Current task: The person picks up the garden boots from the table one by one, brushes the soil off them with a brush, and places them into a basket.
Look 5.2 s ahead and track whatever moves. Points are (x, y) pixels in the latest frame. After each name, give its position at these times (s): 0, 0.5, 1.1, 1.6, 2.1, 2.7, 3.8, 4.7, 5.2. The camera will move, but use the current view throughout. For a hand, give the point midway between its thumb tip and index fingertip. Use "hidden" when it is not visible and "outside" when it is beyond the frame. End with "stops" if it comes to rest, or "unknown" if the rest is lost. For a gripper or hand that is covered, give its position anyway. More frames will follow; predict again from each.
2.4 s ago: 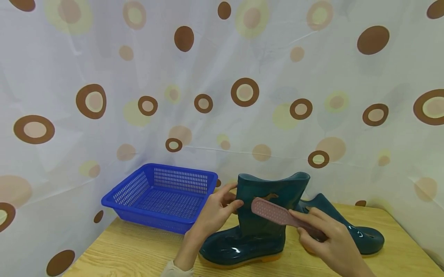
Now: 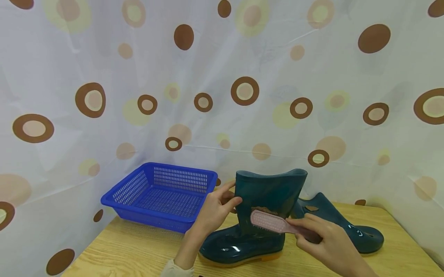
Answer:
dark green rubber boot: (259, 222) (259, 223) (260, 219) (260, 214) (253, 212) (235, 214) (193, 155) (179, 167) (183, 177)
pink scrubbing brush: (284, 225) (286, 219) (282, 235) (333, 193) (296, 223) (295, 237) (291, 227) (289, 214) (295, 209)
left hand: (244, 187) (244, 187) (245, 186) (235, 178) (224, 171) (218, 163) (173, 117) (165, 133) (174, 143)
right hand: (294, 224) (295, 219) (291, 230) (337, 199) (301, 222) (300, 235) (297, 227) (297, 215) (302, 210)

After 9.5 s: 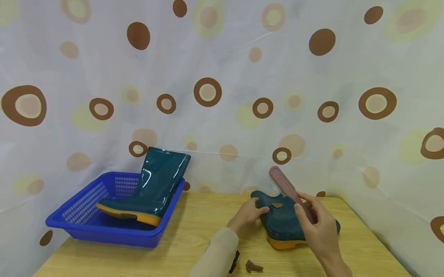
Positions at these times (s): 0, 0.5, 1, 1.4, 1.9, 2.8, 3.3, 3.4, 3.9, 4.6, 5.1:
dark green rubber boot: (289, 222) (284, 218) (267, 212) (243, 212) (216, 217) (191, 231) stops
pink scrubbing brush: (293, 193) (292, 193) (287, 193) (280, 195) (272, 199) (254, 197) (255, 197) (255, 197) (253, 196) (246, 201) (245, 206)
left hand: (266, 200) (266, 195) (251, 185) (234, 183) (216, 187) (205, 191) (202, 186) (202, 186) (202, 188) (204, 193) (205, 195)
right hand: (298, 196) (297, 196) (293, 197) (286, 199) (278, 201) (260, 199) (260, 200) (260, 200) (260, 199) (254, 203) (254, 209)

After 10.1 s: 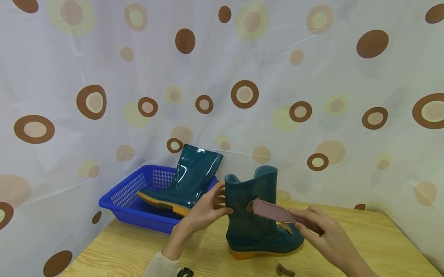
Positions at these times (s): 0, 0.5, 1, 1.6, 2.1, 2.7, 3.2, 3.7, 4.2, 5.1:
pink scrubbing brush: (285, 215) (289, 207) (284, 215) (289, 209) (285, 215) (287, 216) (286, 217) (288, 219) (289, 213) (290, 222)

